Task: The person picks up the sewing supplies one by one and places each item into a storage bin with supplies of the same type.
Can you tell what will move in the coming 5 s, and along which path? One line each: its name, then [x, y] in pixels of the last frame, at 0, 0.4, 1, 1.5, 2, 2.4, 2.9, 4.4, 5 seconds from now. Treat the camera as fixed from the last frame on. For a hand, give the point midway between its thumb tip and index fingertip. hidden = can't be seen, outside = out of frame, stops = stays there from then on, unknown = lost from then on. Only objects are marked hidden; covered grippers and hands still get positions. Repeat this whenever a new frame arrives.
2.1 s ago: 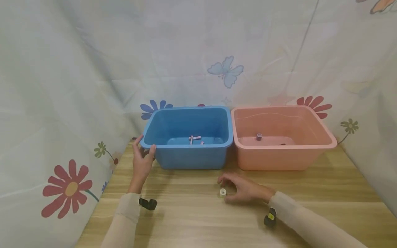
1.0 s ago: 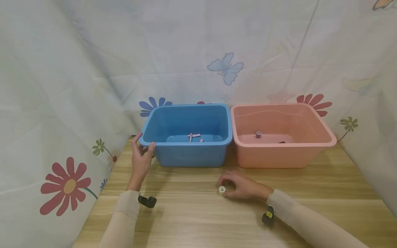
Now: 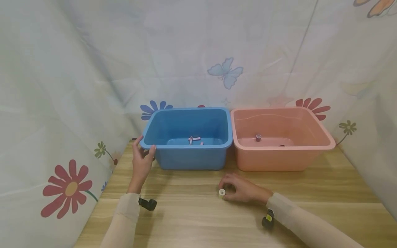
small pale yellow thread spool: [222, 193] [222, 191] [222, 190] [222, 188] [224, 186] [224, 185] [224, 183] [226, 178] [227, 176]
right hand: [217, 192] [217, 191] [217, 189] [218, 187] [218, 185] [219, 184] [219, 182] [221, 177] [222, 176]

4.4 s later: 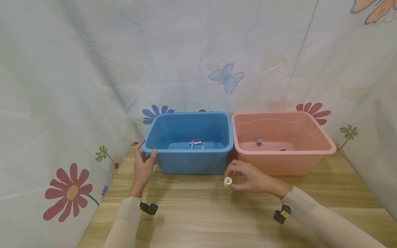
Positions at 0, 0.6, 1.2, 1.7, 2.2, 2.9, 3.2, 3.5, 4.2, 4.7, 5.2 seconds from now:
small pale yellow thread spool: [228, 182] [228, 179] [229, 178] [229, 176] [229, 173] [231, 168] [231, 165] [233, 161] [237, 153] [239, 149] [240, 147]
right hand: [223, 181] [223, 179] [224, 178] [224, 176] [224, 173] [225, 168] [226, 166] [228, 161] [231, 153] [233, 149] [235, 147]

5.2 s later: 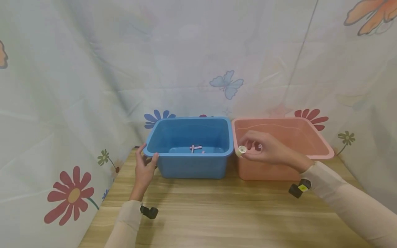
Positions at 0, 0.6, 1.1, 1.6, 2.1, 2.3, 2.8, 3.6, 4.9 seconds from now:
small pale yellow thread spool: [241, 150] [243, 146] [246, 141] [250, 134] [254, 127] [256, 123] [263, 118] [269, 114] [273, 116]
right hand: [236, 150] [237, 148] [241, 142] [245, 134] [248, 130] [250, 126] [258, 120] [263, 117] [266, 118]

